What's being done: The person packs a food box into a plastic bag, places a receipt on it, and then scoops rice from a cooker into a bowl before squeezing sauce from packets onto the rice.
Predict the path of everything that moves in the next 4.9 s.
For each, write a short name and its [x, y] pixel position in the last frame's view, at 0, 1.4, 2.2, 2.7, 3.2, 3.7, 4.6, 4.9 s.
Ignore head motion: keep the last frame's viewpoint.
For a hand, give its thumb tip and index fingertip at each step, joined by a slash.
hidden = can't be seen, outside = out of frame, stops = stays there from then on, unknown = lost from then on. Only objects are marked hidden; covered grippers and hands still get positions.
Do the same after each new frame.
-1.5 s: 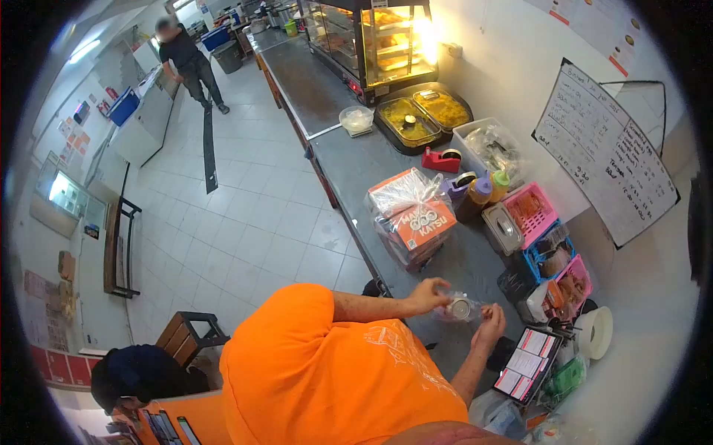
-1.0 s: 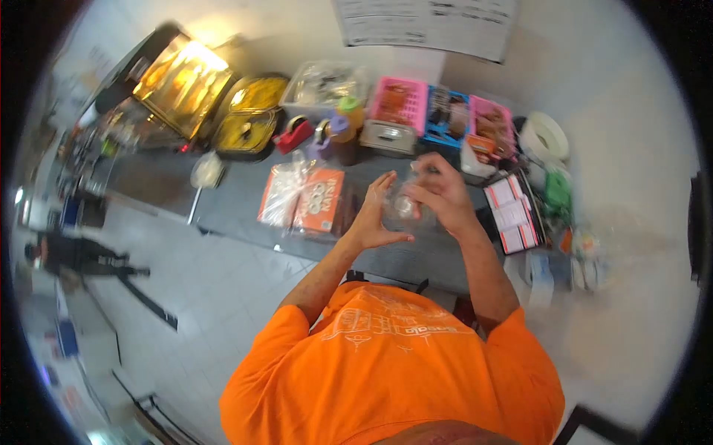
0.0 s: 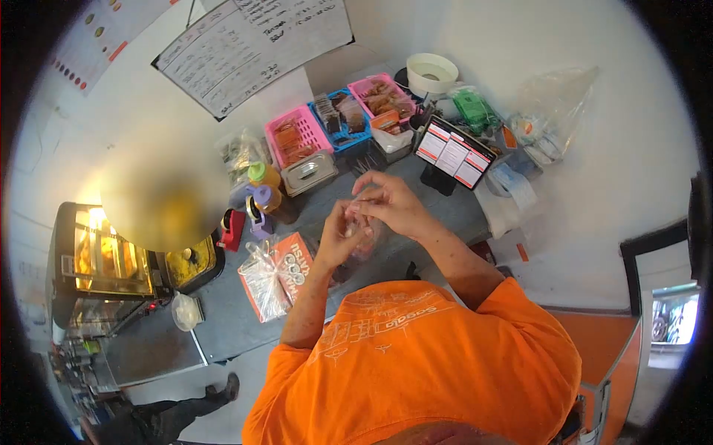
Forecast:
drink can in clear plastic bag: [361, 236] [380, 230] [383, 231] [389, 237] [379, 233] [377, 233] [385, 234] [391, 222]
left hand: [360, 212]/[360, 219] [356, 210]/[361, 220] [371, 206]/[379, 207] [389, 211]/[394, 214] [388, 216]/[392, 210] [375, 212]/[371, 213] [370, 228]/[367, 218] [386, 225]/[370, 200]
right hand: [357, 210]/[358, 195] [440, 196]/[441, 192] [396, 202]/[392, 190] [391, 216]/[386, 211] [397, 228]/[398, 221] [379, 217]/[372, 214] [394, 206]/[387, 202] [390, 200]/[382, 199]

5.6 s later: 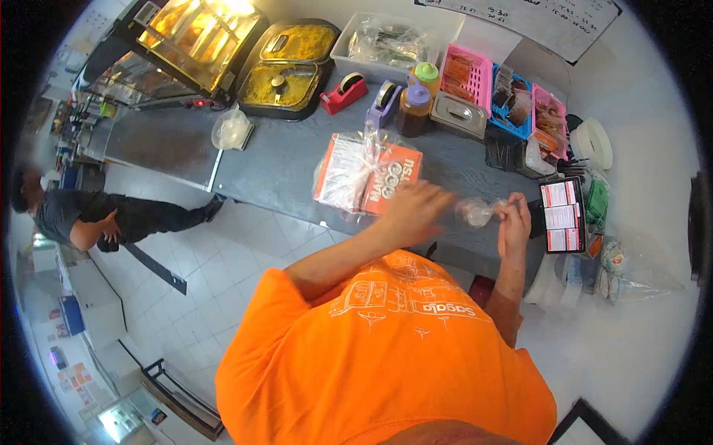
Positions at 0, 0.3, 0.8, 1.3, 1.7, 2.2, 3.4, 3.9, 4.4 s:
drink can in clear plastic bag: [476, 212] [437, 188] stops
orange food boxes in clear plastic bag: [368, 175] [370, 176] [368, 174] [373, 179] [380, 191] [389, 194] [378, 193] stops
left hand: [441, 229]/[454, 193] [347, 176]/[348, 172] [368, 144]/[371, 141] [372, 177]/[381, 164] [386, 187]/[397, 186] [394, 191]/[407, 189] [384, 188]/[392, 184] [377, 190]/[391, 187] [373, 191]/[390, 186]
right hand: [506, 204]/[510, 199] [429, 151]/[424, 144] [379, 149]/[383, 146] [387, 168]/[380, 157] [404, 169]/[399, 131] [422, 138]/[394, 145] [493, 136]/[487, 134] [436, 173]/[436, 168] [397, 180]/[399, 178]

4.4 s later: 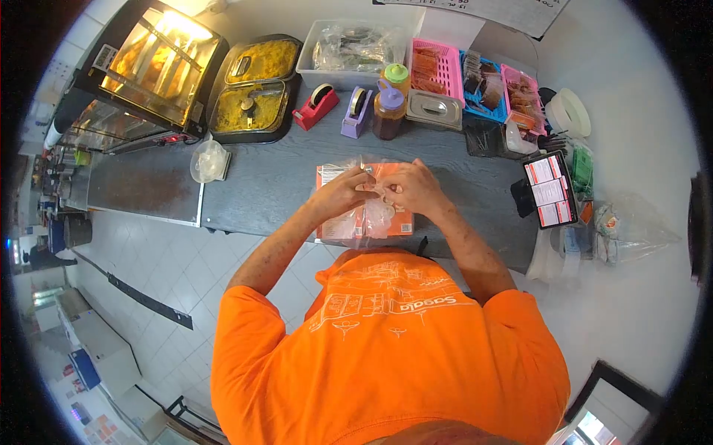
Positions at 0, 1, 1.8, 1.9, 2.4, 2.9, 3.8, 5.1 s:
orange food boxes in clear plastic bag: [365, 202] [366, 208] [369, 205] [370, 205] [369, 204] [368, 203] [373, 207] [380, 206]
left hand: [363, 205]/[378, 197] [367, 196]/[367, 186] [370, 189]/[373, 186] [371, 190]/[374, 187] [365, 191]/[370, 188] [366, 191]/[370, 188] [375, 204]/[375, 186] [389, 199]/[368, 188]
right hand: [385, 190]/[387, 187] [380, 193]/[379, 191] [368, 211]/[372, 202] [363, 212]/[363, 205] [372, 199]/[377, 191] [377, 194]/[393, 190] [382, 204]/[380, 196] [522, 194]/[531, 188]

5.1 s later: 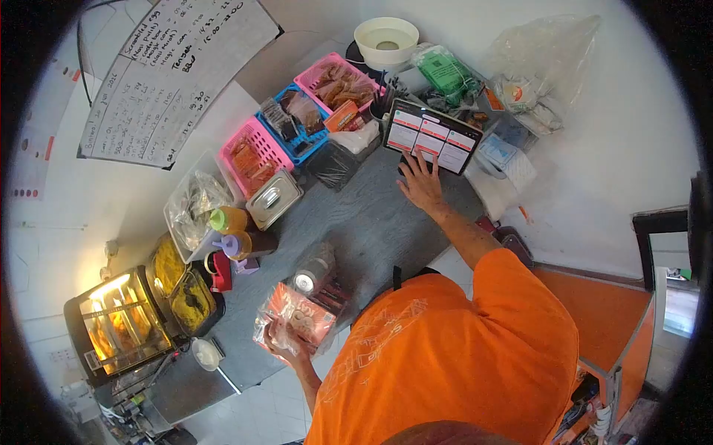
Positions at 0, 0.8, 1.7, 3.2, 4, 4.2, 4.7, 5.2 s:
drink can in clear plastic bag: [311, 273] [382, 307] [539, 376] [554, 412] stops
orange food boxes in clear plastic bag: [297, 318] [332, 346] [524, 384] [526, 376] stops
left hand: [286, 323]/[272, 323] [319, 349]/[319, 338] [553, 391]/[553, 387] [568, 444]/[578, 437] [595, 434]/[610, 424] [597, 434]/[613, 423] [596, 413]/[611, 400] [598, 414]/[611, 396]
right hand: [399, 182]/[403, 165] [394, 336]/[413, 318] [531, 383]/[544, 379] [586, 428]/[587, 429] [585, 431]/[586, 432] [579, 430]/[579, 429] [599, 425]/[604, 425] [589, 405]/[589, 408]

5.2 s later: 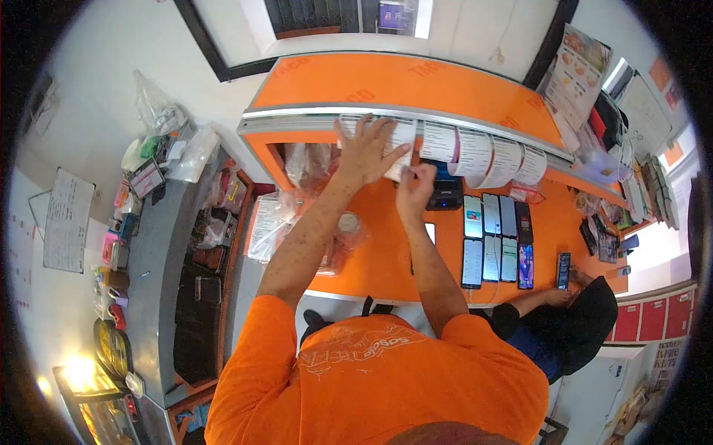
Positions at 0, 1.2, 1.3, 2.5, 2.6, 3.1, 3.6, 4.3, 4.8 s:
long white paper receipt: [399, 150] [153, 370] [151, 374] [148, 348] [154, 351] [132, 378] [115, 346] [260, 282] [338, 250]
left hand: [406, 152]/[390, 123] [130, 377]/[133, 369] [128, 378]/[131, 374] [133, 350]/[136, 346] [138, 358]/[142, 355] [117, 378]/[121, 368] [102, 347]/[105, 334] [222, 252]/[231, 250] [328, 196]/[334, 199]
right hand: [405, 169]/[415, 171] [175, 341]/[175, 340] [168, 335]/[168, 335] [114, 333]/[115, 328] [108, 325]/[110, 319] [128, 323]/[130, 322] [117, 329]/[119, 331] [265, 328]/[272, 334] [314, 303]/[313, 306]

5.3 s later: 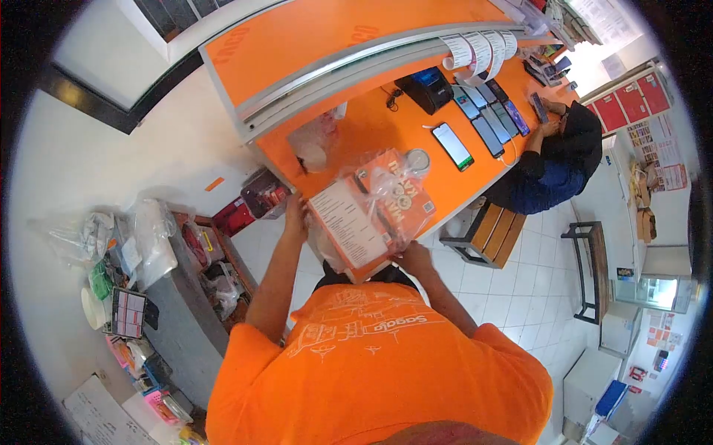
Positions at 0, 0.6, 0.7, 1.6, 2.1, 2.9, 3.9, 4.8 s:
drink can in clear plastic bag: [417, 162] [409, 137] [406, 125] hidden hidden hidden hidden hidden
orange food boxes in clear plastic bag: [373, 214] [372, 180] [369, 166] [367, 165] hidden hidden hidden hidden
long white paper receipt: [346, 225] [328, 200] [322, 186] [335, 183] hidden hidden hidden hidden
left hand: [298, 191]/[308, 191] [356, 225]/[315, 207] [347, 211]/[308, 197] [366, 320]/[336, 324] outside [462, 436]/[464, 430] outside outside
right hand: [394, 251]/[401, 244] [388, 165]/[391, 143] [388, 148]/[394, 124] [390, 212]/[388, 207] [343, 372]/[337, 368] outside outside outside

